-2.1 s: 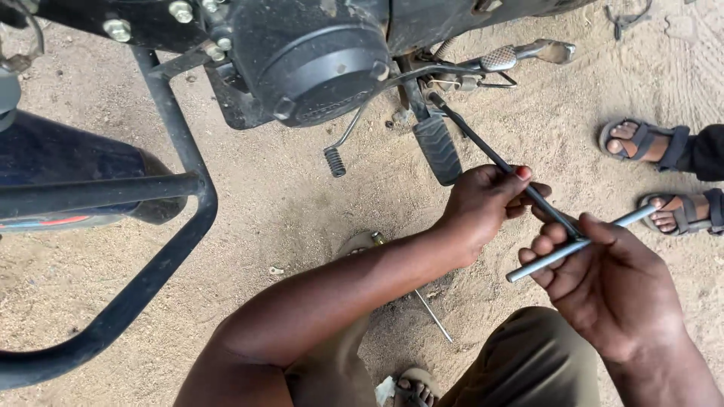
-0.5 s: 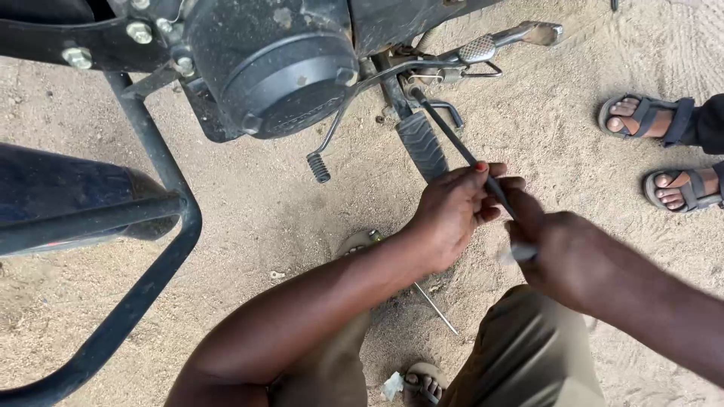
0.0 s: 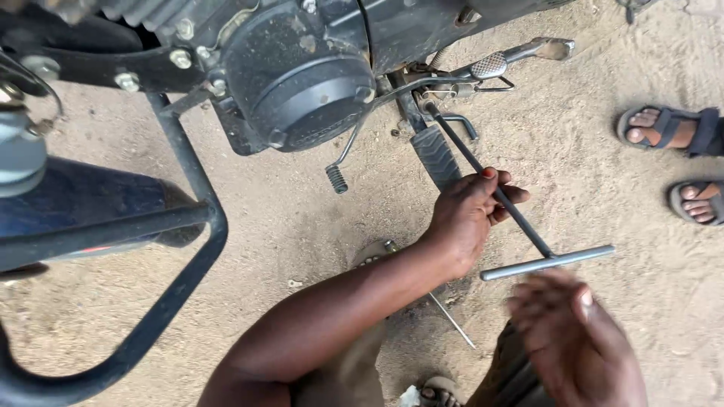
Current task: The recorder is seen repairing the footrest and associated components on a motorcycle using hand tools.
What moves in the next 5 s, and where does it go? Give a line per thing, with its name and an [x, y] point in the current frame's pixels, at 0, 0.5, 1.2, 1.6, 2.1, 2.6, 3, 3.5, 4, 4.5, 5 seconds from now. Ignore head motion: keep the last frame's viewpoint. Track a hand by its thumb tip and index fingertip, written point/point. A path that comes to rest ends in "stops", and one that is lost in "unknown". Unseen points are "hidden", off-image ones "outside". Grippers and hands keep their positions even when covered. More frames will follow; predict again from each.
T-handle socket wrench: [507, 203] [499, 204] [519, 200] [493, 187] [516, 189] [514, 194] [519, 196] [534, 187] [530, 189] [517, 212] [513, 199]
left hand: [489, 172]/[505, 181] [498, 182]/[520, 191] [492, 174]/[511, 177] [495, 156]/[507, 169] [501, 154]/[512, 170] [505, 155]/[521, 167] [510, 157]/[517, 175] [499, 141]/[513, 156] [507, 148]/[520, 169] [498, 159]/[504, 167] [493, 157]/[504, 165]
right hand: [595, 331]/[585, 311] [528, 243]/[511, 246] [637, 224]/[634, 228] [663, 245]/[634, 258] unknown

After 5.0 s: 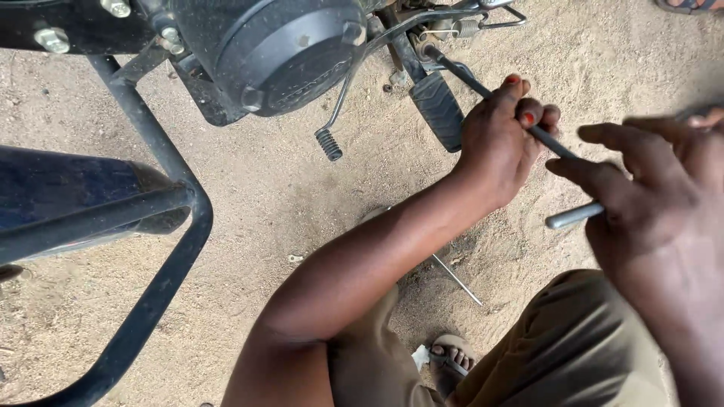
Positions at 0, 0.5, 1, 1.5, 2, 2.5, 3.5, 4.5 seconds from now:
T-handle socket wrench: [543, 137] [551, 149] [547, 143] [545, 138] [550, 146] [494, 210] [453, 209] [454, 207]
motorcycle side stand: [477, 3] [477, 3] [477, 3] [477, 3] [477, 3] [477, 3] [482, 70] [402, 127]
left hand: [516, 88]/[529, 97] [520, 87]/[529, 97] [521, 81]/[532, 93] [512, 85]/[524, 92] [513, 89]/[529, 96] [508, 174]/[519, 188] [480, 207]/[478, 213] [477, 204]/[474, 208]
right hand: [569, 215]/[566, 185] [585, 218]/[566, 190] [680, 203]/[607, 207] [611, 224]/[645, 174] [601, 207]/[596, 168] [571, 96]/[583, 37] [491, 81]/[500, 81] [415, 161]/[417, 152]

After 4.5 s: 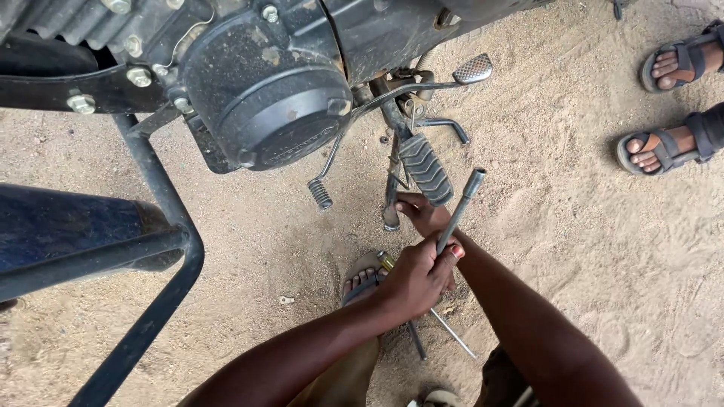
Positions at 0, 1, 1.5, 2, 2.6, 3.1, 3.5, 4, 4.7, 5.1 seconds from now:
T-handle socket wrench: [437, 254] [404, 260] [371, 258] [377, 237] [378, 234] [374, 238] [372, 240] [370, 241] [367, 247] [366, 247]
motorcycle side stand: [394, 175] [407, 182] stops
left hand: [456, 253]/[456, 256] [418, 259]/[415, 265] [386, 251]/[389, 254] [391, 233]/[391, 237] [391, 230]/[390, 236] [388, 232]/[385, 239] [386, 236]/[385, 241] [385, 236]/[383, 242] [382, 240]/[382, 242] [382, 242]/[379, 243]
right hand: [407, 206]/[409, 197] [386, 184]/[381, 172] [364, 185]/[352, 194] [391, 181]/[391, 169] [421, 157]/[423, 137] [398, 129]/[428, 73] [400, 122]/[422, 76] [410, 102]/[407, 101] [404, 124]/[402, 115] [403, 120]/[399, 96]

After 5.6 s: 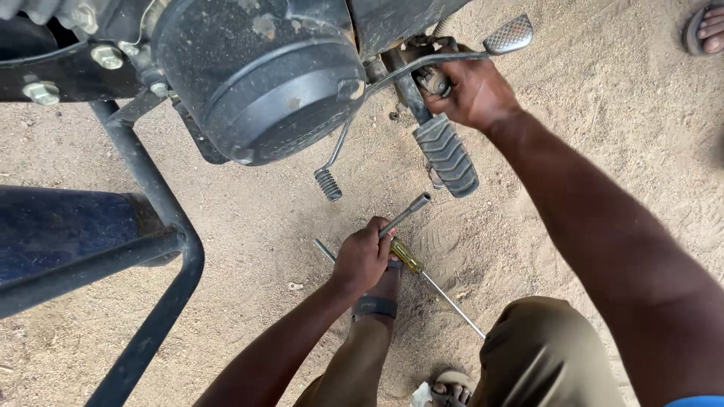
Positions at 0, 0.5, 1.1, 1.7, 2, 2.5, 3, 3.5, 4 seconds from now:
T-handle socket wrench: [373, 237] [342, 257] [338, 281] [361, 267] stops
motorcycle side stand: [433, 167] [453, 132] [471, 101] [491, 65] [469, 100] hidden hidden hidden hidden
left hand: [391, 230]/[388, 228] [359, 258]/[353, 255] [346, 281]/[347, 275] [488, 144]/[486, 130] [520, 114]/[516, 106] [457, 74]/[415, 64] [469, 89]/[397, 53] [464, 91]/[393, 51] [462, 87]/[395, 44]
right hand: [433, 90]/[432, 67] [478, 140]/[482, 140] [504, 129]/[494, 138] [546, 70]/[540, 78] [509, 119]/[504, 120] [442, 50]/[433, 58] [447, 54]/[434, 62] [451, 37]/[440, 53] [455, 39]/[440, 53]

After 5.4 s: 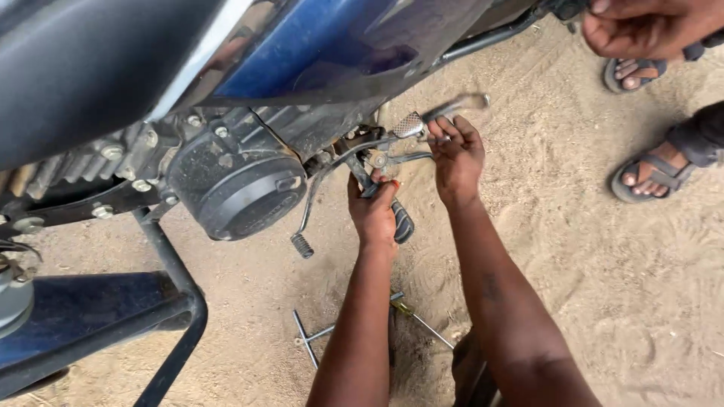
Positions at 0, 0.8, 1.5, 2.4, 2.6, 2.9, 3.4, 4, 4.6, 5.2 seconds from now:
T-handle socket wrench: [333, 329] [333, 329] [333, 329] [333, 329] [312, 327] [322, 314] [516, 203] [488, 263] [381, 253] [337, 264]
motorcycle side stand: [436, 114] [438, 120] [421, 98] stops
left hand: [393, 184]/[359, 166] [395, 180]/[356, 158] [397, 186]/[354, 166] [388, 173]/[344, 155] [389, 169]/[346, 149] [388, 171]/[344, 150] [390, 166]/[344, 145] [393, 173]/[355, 153] stops
right hand: [443, 141]/[452, 120] [449, 143]/[455, 127] [417, 223]/[420, 220] [391, 269]/[396, 261] [422, 156]/[424, 159] [480, 45]/[467, 64] [536, 217]/[539, 208] [567, 271]/[558, 258] [517, 222]/[499, 207] [502, 197]/[494, 203]

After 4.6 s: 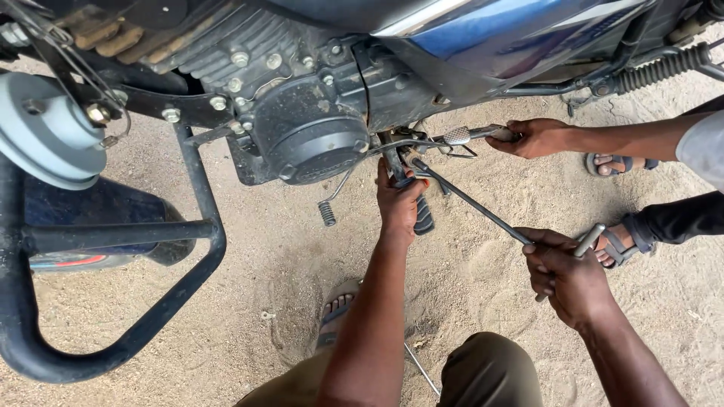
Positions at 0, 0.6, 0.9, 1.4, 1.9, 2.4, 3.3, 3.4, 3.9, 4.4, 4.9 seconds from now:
T-handle socket wrench: [498, 220] [481, 212] [476, 214] [454, 234] [472, 229] [464, 217] [452, 225] [446, 231] [427, 241] [439, 234] [437, 242]
right hand: [534, 253]/[517, 238] [539, 225]/[523, 231] [535, 226]/[564, 180] [524, 232]/[523, 224] [536, 247]/[569, 237] [538, 247]/[574, 218] [550, 215]/[559, 203] [547, 219]/[554, 210] [550, 217]/[562, 186] [562, 242]/[564, 214] [524, 232]/[561, 212]

